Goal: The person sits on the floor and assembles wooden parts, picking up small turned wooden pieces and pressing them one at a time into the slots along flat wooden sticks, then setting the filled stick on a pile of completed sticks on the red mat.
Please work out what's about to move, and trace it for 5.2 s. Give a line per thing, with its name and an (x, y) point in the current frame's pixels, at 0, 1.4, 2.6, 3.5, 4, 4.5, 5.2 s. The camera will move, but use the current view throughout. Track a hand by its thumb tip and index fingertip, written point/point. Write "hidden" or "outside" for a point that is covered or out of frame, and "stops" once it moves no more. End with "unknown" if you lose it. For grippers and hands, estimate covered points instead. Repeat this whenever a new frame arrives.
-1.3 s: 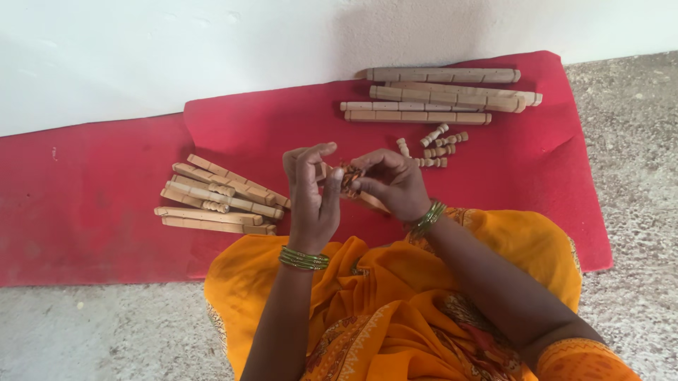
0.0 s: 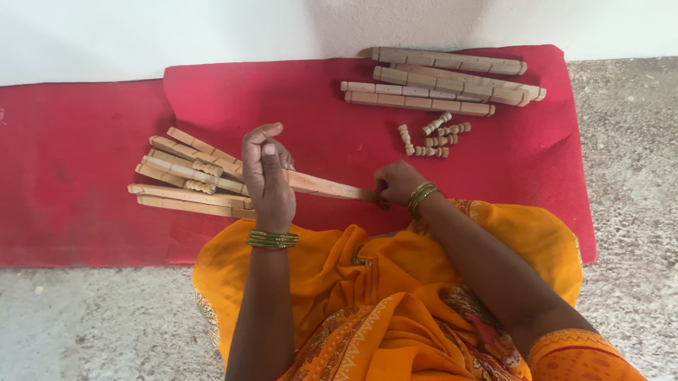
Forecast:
notched pinkish wooden stick: (316, 185) (406, 141) (340, 142) (336, 133) (341, 124) (347, 115) (320, 150)
small crumpled reddish-brown sandpaper: (380, 196) (359, 149) (390, 178) (376, 169) (330, 143) (337, 154) (379, 185)
left hand: (269, 143)/(281, 129) (345, 107)/(357, 95) (302, 129)/(310, 110) (308, 119)/(315, 108) (321, 104)/(328, 101) (296, 93)/(308, 102) (261, 120)/(276, 129)
right hand: (383, 194)/(380, 192) (356, 154)/(363, 148) (389, 173)/(393, 172) (376, 163)/(380, 163) (334, 155)/(336, 146) (339, 156)/(344, 156) (375, 183)/(381, 185)

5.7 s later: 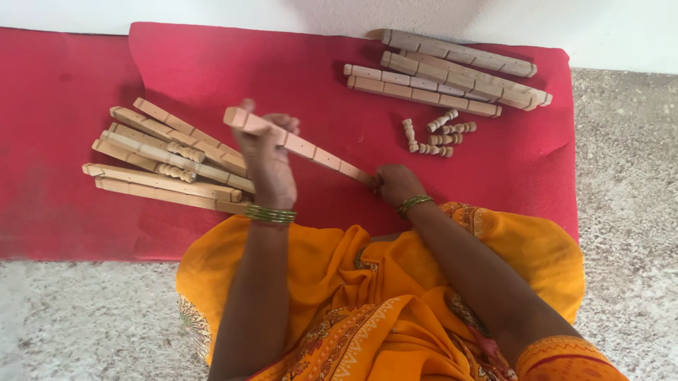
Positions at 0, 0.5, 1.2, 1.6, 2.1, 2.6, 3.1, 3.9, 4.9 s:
notched pinkish wooden stick: (304, 148) (317, 120) (145, 158) (153, 178) (159, 202) stops
notched tan wooden stick: (459, 80) (459, 80) (459, 80) (459, 80) (459, 80) (508, 77) (473, 115) (348, 163) (318, 185)
small crumpled reddish-brown sandpaper: (376, 184) (373, 180) (359, 172) (354, 178) (350, 196) (341, 202) (333, 209) hidden (336, 174)
left hand: (277, 122)/(252, 99) (358, 152)/(349, 140) (162, 147)/(140, 157) (183, 154)/(142, 150) (336, 122)/(326, 80) (384, 107)/(397, 65) (363, 129)/(368, 110) (334, 165)/(337, 144) (259, 159)/(270, 152)
right hand: (379, 183)/(378, 186) (371, 190)/(377, 184) (360, 173)/(360, 168) (356, 177)/(355, 173) (355, 194)/(353, 194) (338, 207)/(344, 205) (337, 219)/(336, 208) (360, 181)/(355, 181) (341, 182)/(335, 173)

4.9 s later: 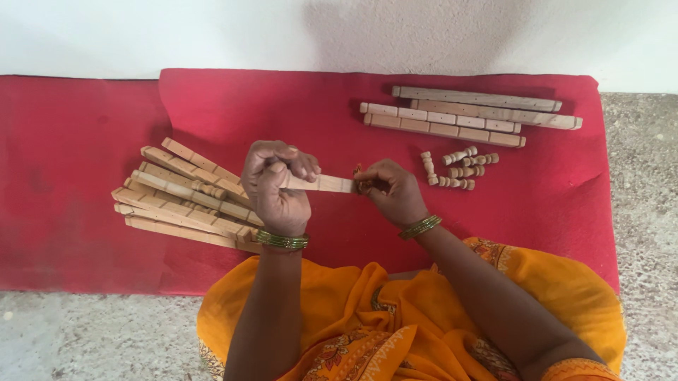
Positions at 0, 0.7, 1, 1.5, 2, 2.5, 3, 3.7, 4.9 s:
notched tan wooden stick: (326, 183) (329, 179) (325, 177) (330, 175) (329, 175) (328, 173) (329, 173) (325, 173) (382, 119)
small crumpled reddish-brown sandpaper: (359, 180) (372, 175) (369, 172) (381, 172) (389, 174) (384, 172) (395, 177) (374, 172) (403, 165)
left hand: (280, 164)/(290, 157) (290, 158)/(301, 148) (283, 153)/(292, 142) (284, 149)/(294, 138) (294, 149)/(304, 138) (290, 149)/(299, 136) (297, 148)/(307, 136) (293, 146)/(305, 137) (401, 145)/(394, 133)
right hand: (365, 188)/(358, 179) (376, 177)/(376, 172) (371, 181)/(366, 174) (381, 176)/(379, 170) (388, 175)/(385, 168) (385, 172)/(383, 166) (393, 177)/(392, 171) (375, 177)/(373, 169) (398, 163)/(397, 155)

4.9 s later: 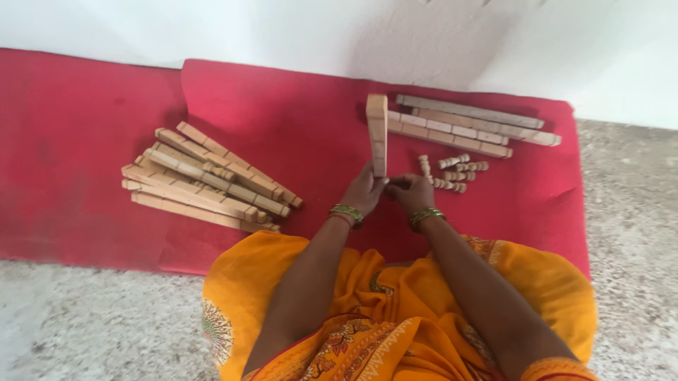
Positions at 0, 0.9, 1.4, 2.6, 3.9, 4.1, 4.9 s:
notched tan wooden stick: (378, 143) (391, 166) (412, 184) (401, 190) (403, 187) (391, 174) (362, 208)
small crumpled reddish-brown sandpaper: (391, 188) (391, 226) (431, 104) hidden hidden (381, 257) (363, 255)
left hand: (391, 169)/(385, 157) (379, 197)/(394, 184) (390, 215)/(403, 197) (382, 220)/(398, 203) (380, 222)/(399, 205) (373, 215)/(385, 196) (356, 231)/(366, 219)
right hand: (386, 186)/(386, 179) (394, 244)/(392, 238) (430, 100)/(430, 99) (399, 198)/(396, 200) (404, 193)/(401, 195) (379, 275)/(377, 275) (367, 269)/(365, 264)

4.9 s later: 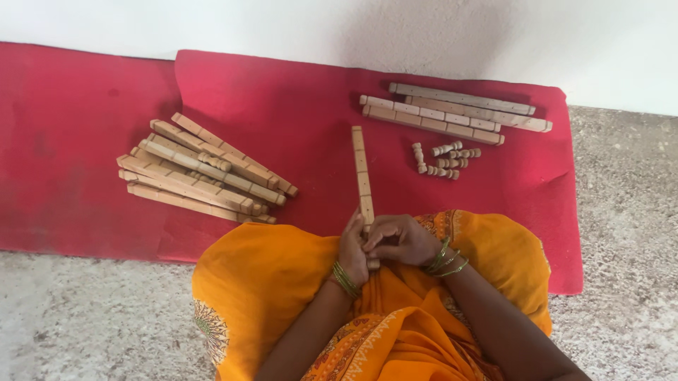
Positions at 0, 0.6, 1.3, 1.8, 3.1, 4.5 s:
notched tan wooden stick: (364, 194) (373, 200) (380, 216) (379, 199) (376, 191) (384, 196)
small crumpled reddish-brown sandpaper: (367, 239) (370, 176) (375, 146) (380, 182) (374, 236) (385, 183)
left hand: (359, 216)/(368, 204) (367, 222)/(376, 210) (374, 239)/(383, 229) (371, 217)/(381, 206) (365, 215)/(382, 207) (376, 215)/(386, 203)
right hand: (371, 253)/(369, 248) (368, 180)/(368, 176) (376, 148)/(371, 147) (381, 184)/(377, 185) (374, 242)/(373, 242) (385, 186)/(383, 189)

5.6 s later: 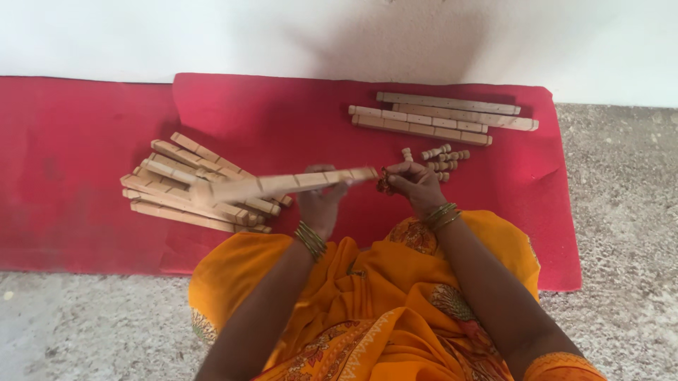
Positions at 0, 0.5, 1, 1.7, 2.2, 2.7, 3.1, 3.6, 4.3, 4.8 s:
notched tan wooden stick: (297, 183) (339, 184) (322, 190) (314, 199) (317, 200) (317, 200) (314, 202) (314, 203) (319, 200) (321, 199)
small crumpled reddish-brown sandpaper: (385, 182) (376, 184) (363, 186) (353, 187) (352, 194) (355, 199) (344, 205) (343, 202) (371, 199) (376, 201)
left hand: (349, 176)/(335, 171) (354, 176)/(350, 178) (325, 176)/(325, 178) (236, 206)/(280, 184) (256, 196)/(284, 187) (254, 197)/(283, 190) (255, 199)/(283, 191) (257, 199)/(288, 192) (260, 196)/(295, 188) (264, 196)/(299, 188)
right hand: (391, 176)/(388, 172) (381, 180)/(377, 173) (364, 177)/(358, 175) (357, 183)/(355, 179) (352, 193)/(349, 191) (356, 197)/(354, 197) (348, 204)/(347, 204) (349, 203)/(347, 201) (372, 197)/(368, 196) (374, 196)/(372, 195)

